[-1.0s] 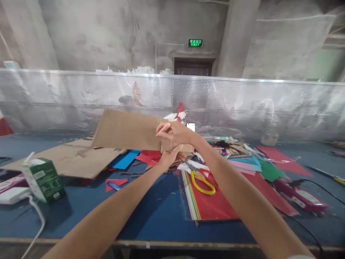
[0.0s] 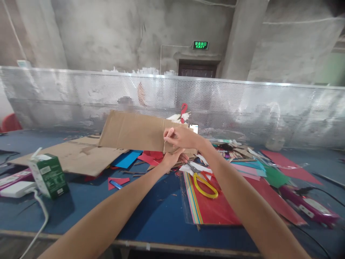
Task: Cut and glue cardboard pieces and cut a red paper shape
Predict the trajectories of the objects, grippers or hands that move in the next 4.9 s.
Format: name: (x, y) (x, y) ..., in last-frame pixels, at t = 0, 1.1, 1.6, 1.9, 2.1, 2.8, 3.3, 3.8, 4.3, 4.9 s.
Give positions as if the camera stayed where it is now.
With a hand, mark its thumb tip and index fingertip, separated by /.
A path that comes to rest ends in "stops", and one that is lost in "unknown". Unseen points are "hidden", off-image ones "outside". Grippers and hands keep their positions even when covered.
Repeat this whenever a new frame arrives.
long brown cardboard sheet: (146, 133) (143, 133) (144, 133) (144, 133) (144, 134) (143, 134) (148, 133) (151, 128) (165, 131) (200, 116)
small rectangular cardboard piece: (174, 147) hidden hidden hidden hidden hidden (172, 145) (169, 143) (175, 147) (175, 163)
pale pink marker pen: (169, 135) (167, 139) (166, 139) (165, 138) (165, 140) (165, 141) (196, 117) hidden hidden hidden
right hand: (166, 138)/(166, 141) (164, 140)/(163, 144) (161, 141)/(164, 145) (161, 141)/(163, 144) (161, 143)/(164, 147) (161, 146)/(163, 149) (187, 124)/(181, 122) (207, 164)/(207, 166) (198, 147)/(197, 146) (205, 141)/(209, 132)

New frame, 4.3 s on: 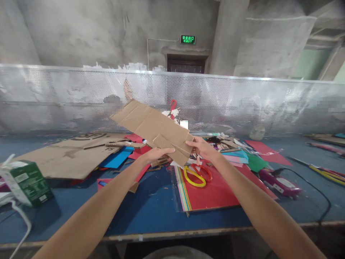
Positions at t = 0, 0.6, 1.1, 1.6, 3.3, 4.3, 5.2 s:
long brown cardboard sheet: (154, 128) (187, 112) (179, 114) (164, 115) (137, 117) (144, 114) (146, 116)
small rectangular cardboard piece: (164, 144) (165, 159) (164, 163) stops
scissors with yellow and red handles: (194, 173) (194, 173) (194, 173) (194, 173) (195, 150) (188, 151) (187, 152)
left hand: (176, 150)/(174, 152) (171, 156)/(165, 153) (169, 138)/(168, 143) (172, 141)/(170, 139) (159, 132)/(158, 132) (164, 134)/(162, 134) (163, 135)/(162, 134)
right hand: (186, 142)/(185, 141) (192, 135)/(197, 127) (187, 141)/(190, 132) (182, 147)/(184, 140) (189, 151)/(189, 155) (180, 151)/(185, 155) (181, 156)/(182, 158)

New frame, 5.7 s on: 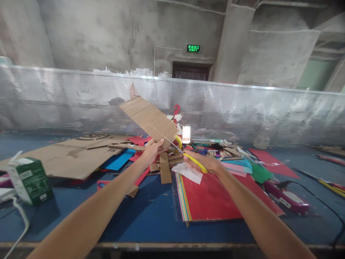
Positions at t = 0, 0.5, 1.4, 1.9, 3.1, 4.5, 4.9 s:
long brown cardboard sheet: (150, 121) (149, 119) (147, 119) (147, 114) (149, 114) (154, 117) (154, 118)
right hand: (186, 154)/(185, 159) (180, 157)/(185, 161) (183, 157)/(185, 158) (181, 157)/(186, 160) (179, 157)/(185, 161) (181, 153)/(189, 160) (182, 157)/(190, 161)

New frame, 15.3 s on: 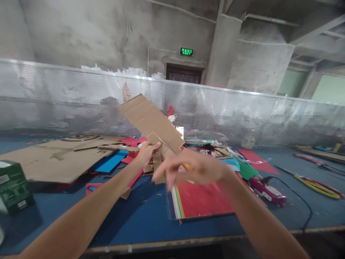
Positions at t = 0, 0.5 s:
right hand: (172, 163)/(159, 162) (185, 174)/(178, 152)

